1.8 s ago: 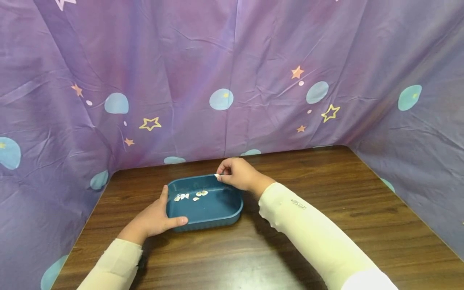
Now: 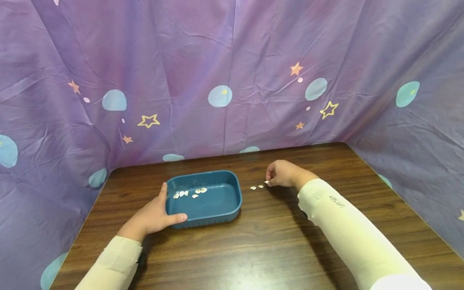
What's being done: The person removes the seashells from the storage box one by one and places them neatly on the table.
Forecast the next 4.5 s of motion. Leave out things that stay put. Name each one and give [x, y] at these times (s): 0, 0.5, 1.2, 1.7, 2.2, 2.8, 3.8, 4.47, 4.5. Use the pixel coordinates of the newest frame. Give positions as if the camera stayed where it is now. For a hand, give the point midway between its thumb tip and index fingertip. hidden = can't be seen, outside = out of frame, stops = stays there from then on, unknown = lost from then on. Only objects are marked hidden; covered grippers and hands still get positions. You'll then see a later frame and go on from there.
right hand: [275, 182] [276, 184] [271, 182] [242, 174] [221, 181] [211, 188] [209, 193] [212, 196] [212, 196]

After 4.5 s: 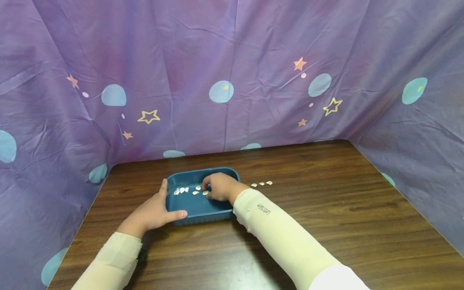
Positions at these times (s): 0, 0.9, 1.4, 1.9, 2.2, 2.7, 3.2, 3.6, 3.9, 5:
small white seashell: [205, 193] [206, 195] [206, 196] [206, 197] [204, 196] [204, 196] [205, 196] [204, 195] [202, 193] [237, 172]
right hand: [213, 193] [214, 194] [213, 194] [213, 195] [212, 195] [212, 195] [213, 195] [213, 194] [211, 192] [245, 172]

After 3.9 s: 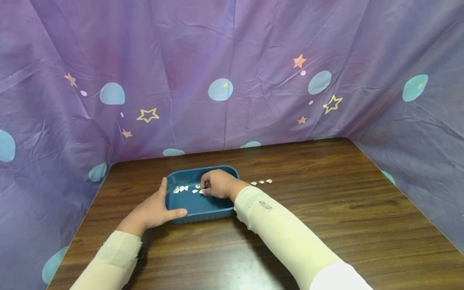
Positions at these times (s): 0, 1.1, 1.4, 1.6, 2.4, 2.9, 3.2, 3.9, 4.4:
small white seashell: [202, 192] [237, 170] [246, 173] [251, 178] [255, 188] stops
right hand: [211, 191] [245, 170] [254, 174] [259, 178] [263, 188] [264, 188] [263, 188] [254, 174] [230, 174]

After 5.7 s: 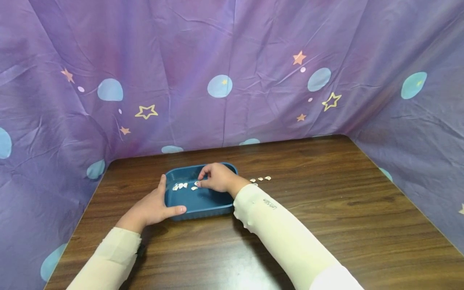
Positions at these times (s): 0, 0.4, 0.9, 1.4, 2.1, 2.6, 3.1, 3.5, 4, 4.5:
small white seashell: [196, 184] [196, 184] [196, 183] [196, 184] [204, 190] stops
right hand: [206, 182] [207, 184] [206, 186] [206, 187] [211, 189] stops

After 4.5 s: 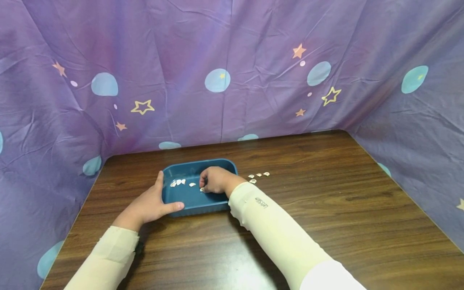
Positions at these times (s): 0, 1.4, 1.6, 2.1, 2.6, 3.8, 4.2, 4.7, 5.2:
small white seashell: [202, 189] [206, 172] [219, 170] [248, 169] [260, 176] [260, 180] stops
right hand: [210, 188] [215, 172] [227, 169] [255, 169] [267, 176] [263, 172] [242, 165] [220, 170] [207, 174]

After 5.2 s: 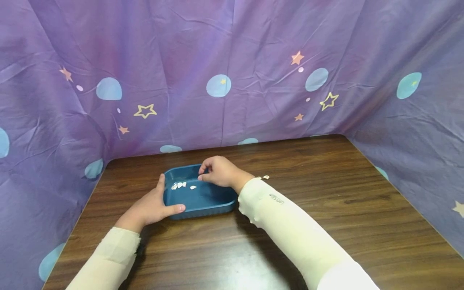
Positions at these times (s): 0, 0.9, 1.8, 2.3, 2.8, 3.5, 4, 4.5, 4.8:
small white seashell: [193, 187] [193, 187] [193, 190] [194, 194] [194, 194] [195, 193] [194, 191] [190, 182] [194, 174]
right hand: [207, 177] [200, 186] [200, 190] [202, 193] [202, 193] [204, 193] [202, 191] [198, 182] [203, 174]

